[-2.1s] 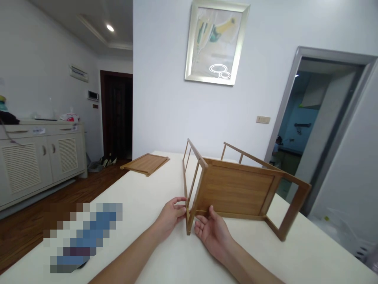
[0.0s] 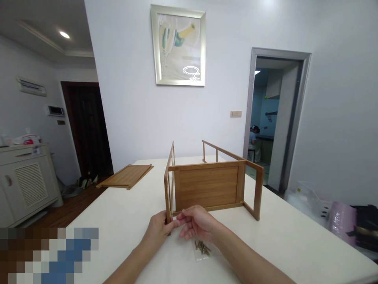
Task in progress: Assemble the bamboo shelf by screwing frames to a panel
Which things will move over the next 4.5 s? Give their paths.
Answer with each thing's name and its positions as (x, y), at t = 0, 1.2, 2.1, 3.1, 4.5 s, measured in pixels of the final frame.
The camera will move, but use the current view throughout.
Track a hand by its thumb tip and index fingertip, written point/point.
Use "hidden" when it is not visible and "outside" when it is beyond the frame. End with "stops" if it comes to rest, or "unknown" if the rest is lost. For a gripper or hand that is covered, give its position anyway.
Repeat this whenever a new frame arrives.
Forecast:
left hand: (178, 221)/(172, 223) (166, 224)/(167, 218) (165, 226)/(163, 222) (164, 227)/(163, 221) (158, 212)/(160, 212)
right hand: (183, 212)/(179, 218) (244, 209)/(244, 212) (247, 211)/(246, 213) (248, 214)/(246, 210) (243, 210)/(240, 206)

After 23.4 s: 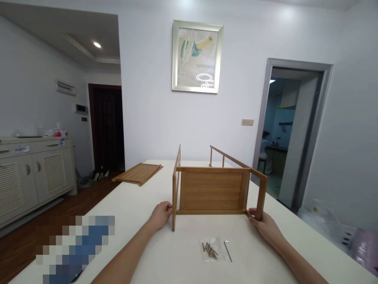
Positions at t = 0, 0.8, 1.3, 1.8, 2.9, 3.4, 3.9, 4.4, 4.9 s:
right hand: (250, 216)/(248, 211) (250, 217)/(248, 211) (250, 217)/(248, 211) (250, 217)/(248, 211) (252, 220)/(247, 216) (249, 217)/(248, 213) (249, 216)/(248, 210) (245, 245)/(244, 243) (236, 255)/(235, 261)

